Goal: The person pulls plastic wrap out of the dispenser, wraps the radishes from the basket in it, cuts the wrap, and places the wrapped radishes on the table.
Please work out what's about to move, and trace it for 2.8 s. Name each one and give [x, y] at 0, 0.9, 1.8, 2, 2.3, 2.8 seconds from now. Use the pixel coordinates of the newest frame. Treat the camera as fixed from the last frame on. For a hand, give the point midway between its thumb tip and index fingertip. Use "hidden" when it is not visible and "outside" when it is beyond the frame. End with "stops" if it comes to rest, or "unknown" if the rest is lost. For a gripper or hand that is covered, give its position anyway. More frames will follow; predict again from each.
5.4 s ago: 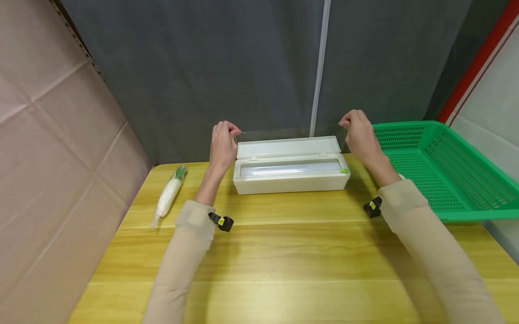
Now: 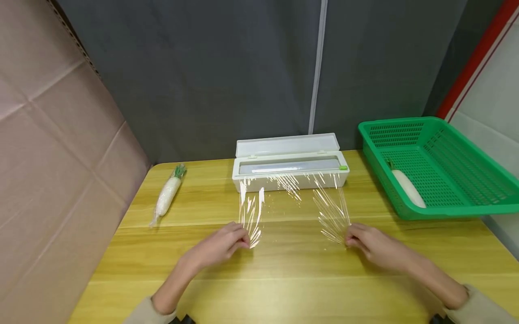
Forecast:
right hand: [349, 246] [344, 242] [345, 242] [348, 233] [358, 212] [379, 186]

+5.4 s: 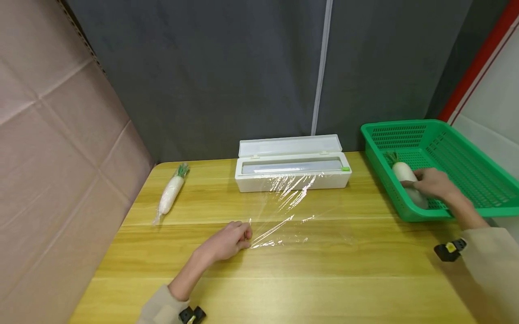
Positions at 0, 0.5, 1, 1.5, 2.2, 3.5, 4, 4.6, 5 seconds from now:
white radish with green top: [407, 180] [399, 163] [387, 154] [362, 154] [328, 177] [288, 207] [288, 208] [292, 207] [294, 206]
clear plastic wrap sheet: [297, 212] [297, 213] [297, 212] [297, 213] [297, 214] [292, 222] [293, 221] stops
right hand: [410, 178] [404, 161] [391, 154] [368, 159] [336, 181] [293, 209] [294, 208] [306, 204] [321, 202]

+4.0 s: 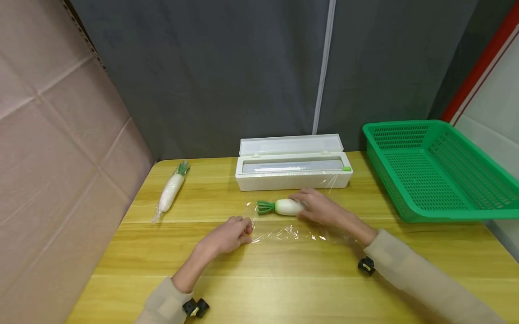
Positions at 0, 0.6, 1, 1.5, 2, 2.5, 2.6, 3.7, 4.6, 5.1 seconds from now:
clear plastic wrap sheet: [294, 221] [295, 219] [296, 218] [295, 218] [296, 217] [296, 217] [296, 215] [299, 200] [297, 197] [296, 197]
left hand: [250, 239] [248, 243] [246, 243] [244, 242] [246, 240] [248, 236] [247, 236] [247, 218] [247, 196] [247, 192]
right hand: [294, 207] [307, 203] [321, 202] [340, 231] [351, 245] [352, 234] [351, 230] [356, 208] [349, 189] [345, 186]

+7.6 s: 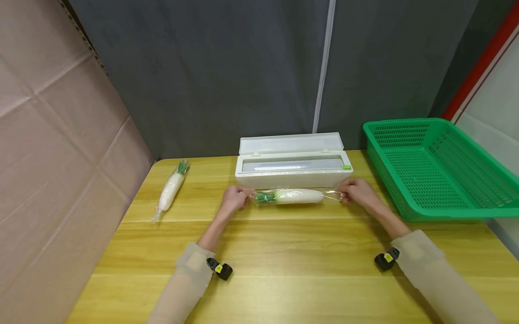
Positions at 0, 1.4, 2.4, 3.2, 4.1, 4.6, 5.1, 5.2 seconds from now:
left hand: [252, 196] [245, 186] [285, 176] [313, 172] [345, 164] [349, 166] [345, 167] [344, 167]
right hand: [339, 192] [357, 172] [340, 166] stops

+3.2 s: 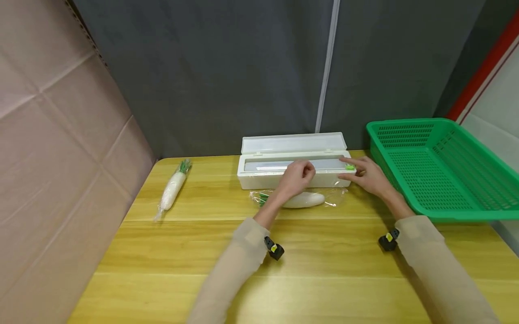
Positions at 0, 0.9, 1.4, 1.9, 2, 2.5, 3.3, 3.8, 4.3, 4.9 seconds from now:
small green cutter slider: [349, 167] [349, 167] [348, 167] hidden hidden hidden hidden hidden hidden [241, 171]
left hand: [315, 172] [348, 164] [352, 166] [348, 167] [346, 167] [324, 167] [273, 169] [247, 170] [242, 170] [241, 169]

